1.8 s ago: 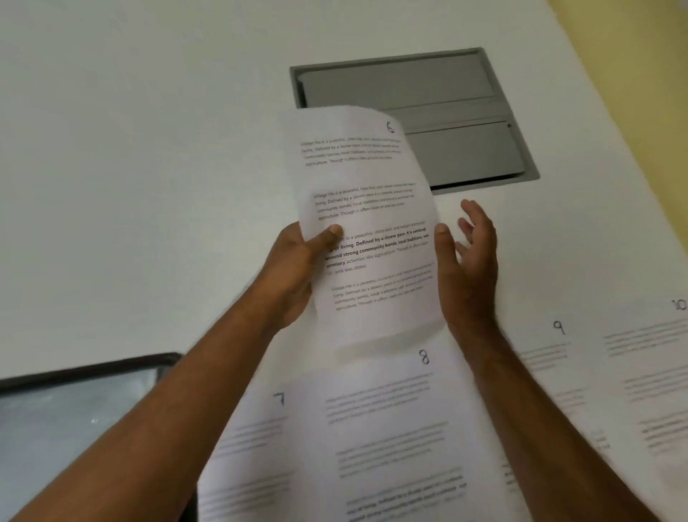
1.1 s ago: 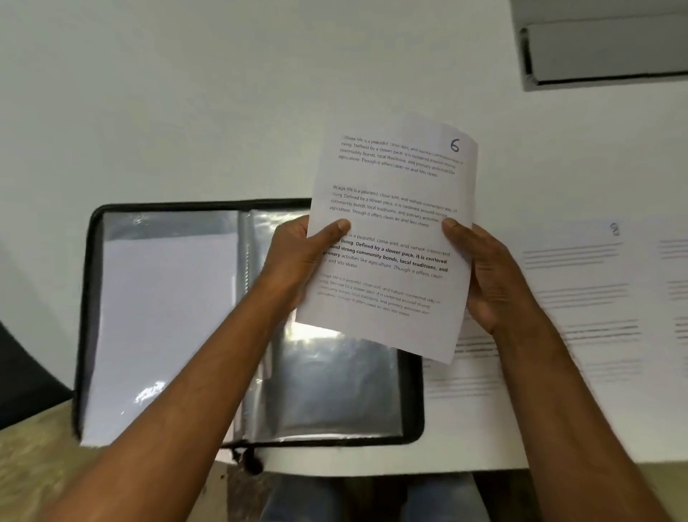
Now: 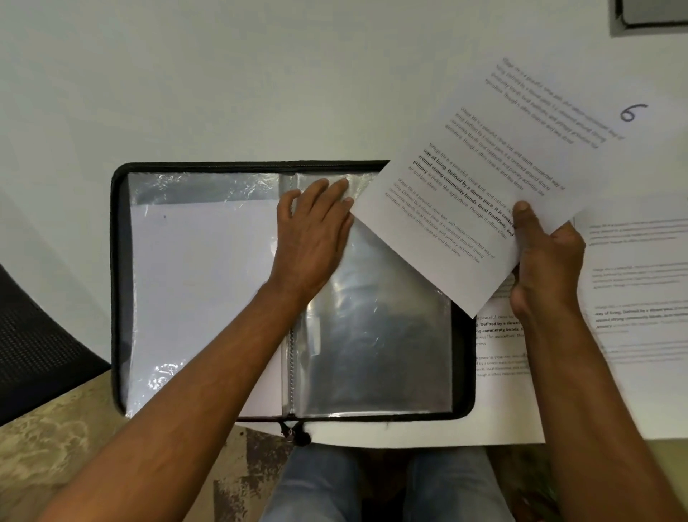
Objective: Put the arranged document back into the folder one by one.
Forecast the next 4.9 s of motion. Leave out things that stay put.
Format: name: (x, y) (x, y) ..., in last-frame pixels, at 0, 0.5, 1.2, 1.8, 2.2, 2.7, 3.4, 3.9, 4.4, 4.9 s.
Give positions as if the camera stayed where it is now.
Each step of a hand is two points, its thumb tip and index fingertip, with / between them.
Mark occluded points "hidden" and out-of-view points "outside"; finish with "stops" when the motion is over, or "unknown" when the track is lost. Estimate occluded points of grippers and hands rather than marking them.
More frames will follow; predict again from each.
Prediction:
printed sheet numbered 6: (505, 167) (523, 146) (529, 71) (454, 63) (425, 72) (410, 87) (394, 94) (401, 98) (401, 93) (394, 96)
clear plastic sleeve: (371, 296) (369, 292) (372, 287) (371, 283) stops
left hand: (345, 214)/(343, 203) (337, 216)/(343, 204) (376, 195)/(364, 195) (373, 184)/(363, 196) (370, 176)/(363, 187) (359, 169)/(350, 174) (324, 167)/(308, 172) (296, 148)/(293, 139) (305, 151)/(297, 172) (313, 152)/(303, 166)
right hand: (518, 204)/(531, 191) (519, 194)/(506, 193) (507, 127)/(501, 129) (456, 120)/(472, 106) (447, 118)/(456, 102) (445, 125)/(444, 109) (437, 130)/(430, 116) (443, 122)/(440, 111) (444, 115)/(439, 101) (439, 117)/(434, 102)

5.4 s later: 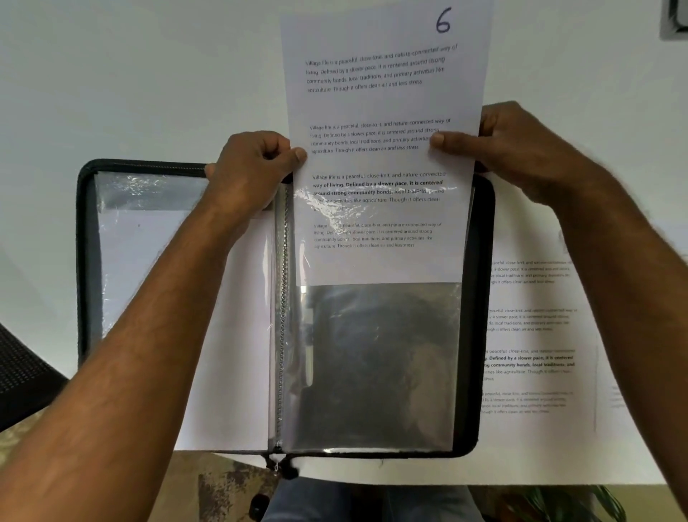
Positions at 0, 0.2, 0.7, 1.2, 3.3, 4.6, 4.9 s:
printed sheet numbered 6: (381, 159) (380, 186) (376, 213) (375, 242) (375, 335) (255, 336) (180, 351)
clear plastic sleeve: (373, 314) (372, 316) (372, 316) (372, 318) (375, 315) (257, 321) (178, 331)
left hand: (304, 147)/(295, 172) (306, 141)/(298, 167) (308, 138)/(293, 171) (308, 147)/(287, 174) (329, 188)/(314, 185) (210, 299)/(242, 293) (72, 308)/(151, 291)
right hand: (440, 142)/(427, 132) (430, 172)/(418, 162) (428, 174)/(419, 161) (423, 157)/(421, 154) (391, 203)/(420, 218) (256, 336)/(218, 329) (168, 403)/(176, 337)

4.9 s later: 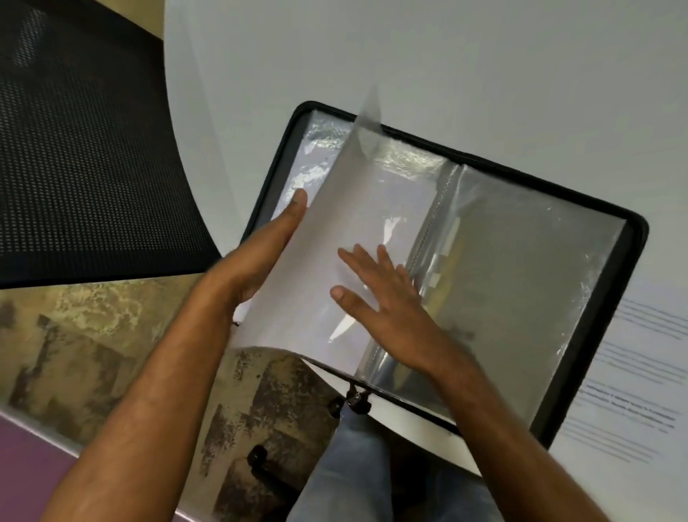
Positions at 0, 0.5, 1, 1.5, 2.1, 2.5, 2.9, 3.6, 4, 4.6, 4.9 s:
printed sheet numbered 7: (629, 382) (629, 382) (629, 382) (629, 382) (629, 382) (638, 382) (618, 386) outside outside (589, 281) (599, 264)
clear plastic sleeve: (503, 296) (503, 296) (503, 296) (503, 296) (503, 296) (503, 296) (503, 296) (503, 296) (500, 316) (502, 322) (512, 316)
left hand: (307, 193)/(333, 209) (299, 243)/(273, 210) (411, 284)/(407, 241) (552, 322)/(566, 277) (599, 332)/(607, 289) (601, 326)/(610, 281) (601, 298)/(606, 253) (523, 240)/(516, 203) (515, 234)/(513, 229) (535, 252)/(546, 226) (576, 252)/(551, 230)
right hand: (338, 290)/(338, 250) (352, 319)/(357, 268) (484, 295)/(515, 260) (669, 328)/outside (662, 326)/outside outside (675, 369)/(678, 356) outside outside (636, 328)/(637, 307) (618, 327)/(622, 301)

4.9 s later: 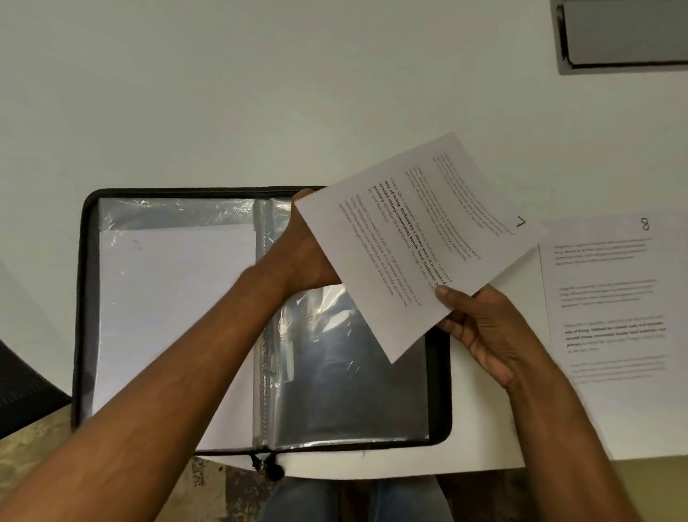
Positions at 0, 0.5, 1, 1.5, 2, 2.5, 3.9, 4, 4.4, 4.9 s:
printed sheet numbered 7: (419, 237) (509, 146) (475, 72) (408, 87) (381, 107) (370, 112) (373, 118) (370, 120) (370, 122) (365, 117)
left hand: (373, 243)/(355, 229) (344, 207)/(334, 199) (340, 212)/(336, 226) (340, 201)/(340, 214) (341, 192)/(340, 203) (297, 185)/(290, 199) (284, 178)/(283, 187) (284, 183)/(279, 195) (284, 187)/(278, 197) (290, 166)/(267, 200)
right hand: (445, 287)/(445, 262) (485, 213)/(493, 197) (449, 147)/(458, 139) (420, 157)/(425, 142) (409, 166)/(407, 152) (408, 163)/(405, 153) (417, 165)/(411, 161) (416, 164)/(409, 159) (414, 164)/(413, 159) (413, 163)/(406, 158)

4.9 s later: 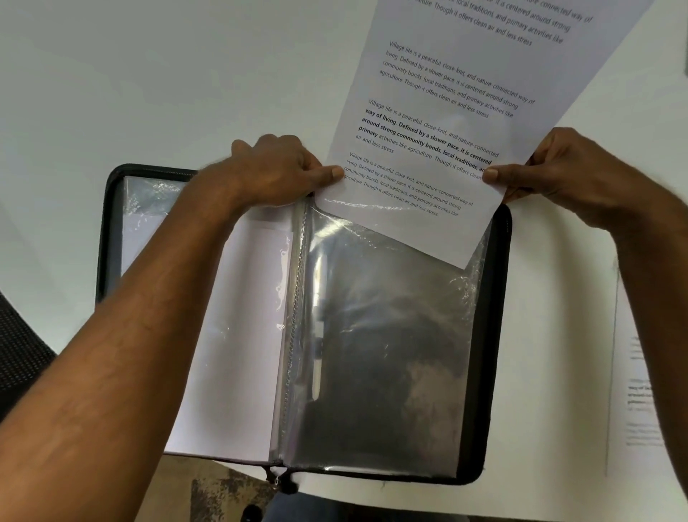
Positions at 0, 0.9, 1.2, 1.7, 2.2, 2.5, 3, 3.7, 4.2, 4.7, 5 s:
printed sheet numbered 7: (443, 113) (410, 164) (401, 198) (393, 235) (387, 266) (386, 289) (381, 310) (374, 353) (371, 359) (381, 359) (385, 363)
left hand: (341, 161)/(309, 197) (346, 156)/(328, 173) (343, 150)/(322, 173) (346, 157)/(321, 179) (349, 161)/(314, 179) (340, 180)/(308, 187) (345, 201)/(340, 172) (349, 210)/(339, 203) (341, 229)/(340, 197) (347, 341)/(336, 292) (328, 358)/(316, 310)
right hand: (491, 176)/(480, 166) (466, 177)/(454, 164) (455, 190)/(452, 192) (460, 181)/(451, 180) (449, 166)/(446, 176) (434, 176)/(429, 178) (410, 198)/(410, 202) (404, 245)/(395, 249) (407, 213)/(425, 244) (444, 308)/(492, 258) (422, 362)/(417, 346)

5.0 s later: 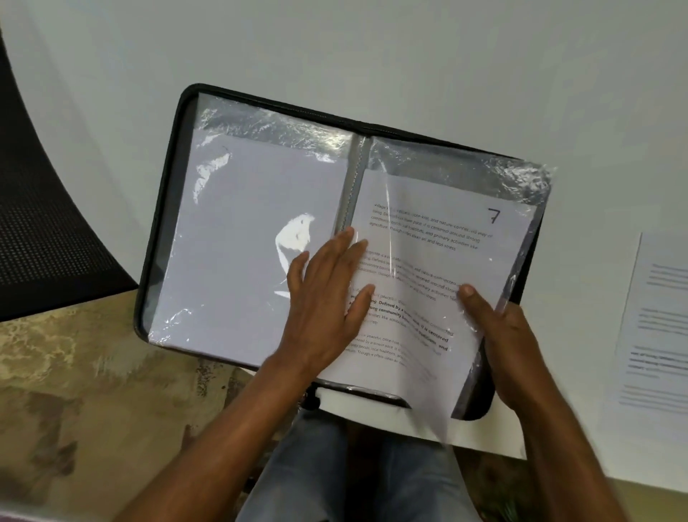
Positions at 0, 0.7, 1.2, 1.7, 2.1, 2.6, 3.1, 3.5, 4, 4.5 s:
printed sheet numbered 7: (421, 291) (230, 277) (228, 258) (620, 327) stops
printed sheet numbered 8: (654, 344) (654, 344) (654, 344) (654, 344) (654, 344) (654, 344) (654, 344) outside outside outside
clear plastic sleeve: (427, 274) (265, 250) (264, 233) (245, 241) stops
left hand: (368, 284)/(360, 242) (223, 224)/(257, 235) (189, 254)/(174, 258) (231, 277)/(195, 237) (358, 290)/(344, 243) (541, 284)/(544, 232) (669, 283)/(656, 230) outside/(667, 231) outside/(671, 236) (609, 292)/(634, 282)
right hand: (459, 289)/(451, 282) (264, 282)/(246, 256) (258, 318)/(247, 277) (277, 300)/(265, 267) (396, 278)/(413, 241) (602, 323)/(634, 299) outside outside outside outside

